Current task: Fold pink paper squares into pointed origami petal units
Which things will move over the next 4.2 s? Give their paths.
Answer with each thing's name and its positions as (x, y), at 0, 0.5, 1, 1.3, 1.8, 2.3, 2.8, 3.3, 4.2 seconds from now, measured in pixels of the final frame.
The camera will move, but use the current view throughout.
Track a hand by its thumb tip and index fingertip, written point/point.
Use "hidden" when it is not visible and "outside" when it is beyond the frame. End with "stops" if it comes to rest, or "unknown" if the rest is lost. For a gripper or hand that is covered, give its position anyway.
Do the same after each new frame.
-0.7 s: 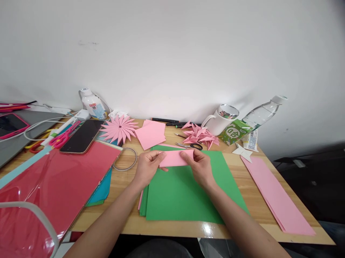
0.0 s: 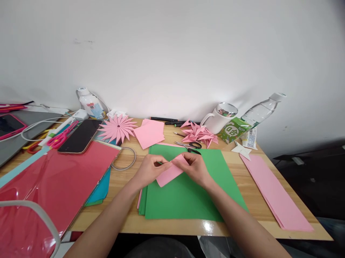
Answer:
pink paper square: (172, 171) (173, 175) (174, 173) (173, 167) (174, 168) (172, 168) (170, 165) (170, 164) (167, 160)
left hand: (173, 163)/(171, 170) (176, 164)/(172, 171) (175, 163)/(171, 170) (174, 161)/(170, 166) (173, 160)/(169, 168) (172, 160)/(167, 166) (170, 157)/(164, 164) (170, 157)/(165, 163) (166, 153)/(162, 160)
right hand: (173, 163)/(177, 166) (175, 160)/(178, 163) (176, 159)/(176, 159) (178, 158)/(180, 157) (178, 159)/(180, 159) (180, 154)/(181, 158) (175, 159)/(177, 164) (174, 160)/(176, 164) (169, 166)/(172, 172)

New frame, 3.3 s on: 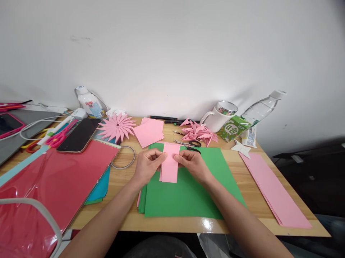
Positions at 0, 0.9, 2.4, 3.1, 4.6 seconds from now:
pink paper square: (170, 163) (167, 159) (173, 172) (166, 157) (169, 156)
left hand: (169, 156)/(165, 162) (166, 151)/(161, 158) (172, 160)/(168, 165) (158, 148)/(157, 150) (169, 154)/(170, 160)
right hand: (174, 158)/(176, 163) (169, 164)/(172, 170) (173, 163)/(172, 168) (184, 149)/(181, 151) (178, 155)/(176, 152)

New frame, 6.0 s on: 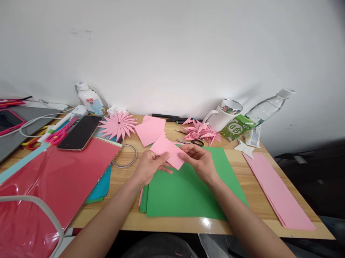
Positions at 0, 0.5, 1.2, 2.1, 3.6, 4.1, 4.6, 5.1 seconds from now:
pink paper square: (168, 152) (168, 151) (171, 153) (167, 157) (175, 168) stops
left hand: (172, 155)/(174, 156) (171, 153)/(173, 155) (173, 156)/(172, 151) (172, 157)/(167, 146) (178, 162)/(177, 159) (176, 158)/(175, 161) stops
right hand: (181, 156)/(181, 150) (185, 150)/(182, 146) (183, 153)/(178, 152) (175, 161)/(175, 149) (176, 160)/(179, 152) (178, 159)/(179, 155) stops

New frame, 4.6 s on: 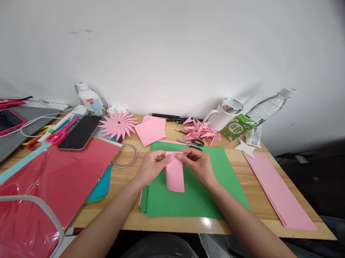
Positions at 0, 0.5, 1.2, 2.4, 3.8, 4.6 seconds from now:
pink paper square: (175, 171) (175, 171) (174, 169) (175, 169) (169, 162) (173, 163)
left hand: (176, 158)/(172, 163) (176, 158)/(173, 162) (179, 162)/(176, 165) (181, 171)/(180, 163) (177, 163)/(174, 156) (174, 162)/(165, 161)

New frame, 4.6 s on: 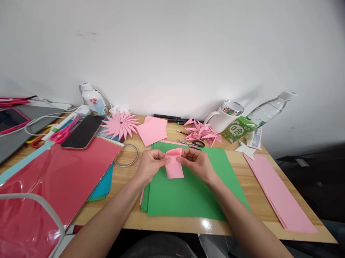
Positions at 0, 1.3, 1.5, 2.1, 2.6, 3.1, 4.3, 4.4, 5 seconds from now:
pink paper square: (174, 163) (173, 165) (173, 165) (174, 160) (174, 159) (174, 159) (177, 155) (177, 155) (177, 170)
left hand: (176, 162)/(167, 160) (171, 153)/(163, 159) (170, 152)/(164, 157) (176, 160)/(173, 160) (179, 165)/(172, 167) (179, 164)/(171, 165) (176, 153)/(176, 161) (174, 154)/(172, 162) (171, 165)/(164, 171)

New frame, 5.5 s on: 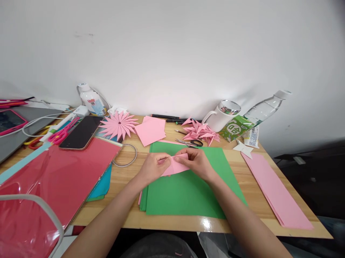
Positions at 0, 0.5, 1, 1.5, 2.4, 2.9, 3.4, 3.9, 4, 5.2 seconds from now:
pink paper square: (175, 165) (180, 159) (179, 159) (179, 158) (178, 153) (174, 153) (168, 145) (167, 160) stops
left hand: (170, 160)/(172, 167) (166, 159)/(169, 165) (179, 173)/(178, 148) (179, 172)/(177, 152) (178, 169)/(174, 146) (171, 153)/(172, 149) (167, 147)/(168, 148) (160, 158)/(161, 141) (157, 159)/(165, 145) (179, 197)/(174, 180)
right hand: (177, 158)/(176, 157) (184, 150)/(183, 152) (183, 150)/(183, 146) (183, 147)/(181, 151) (180, 161)/(180, 142) (181, 155)/(183, 136) (181, 159)/(172, 157) (174, 175)/(174, 178) (173, 171)/(174, 174) (172, 167)/(172, 169)

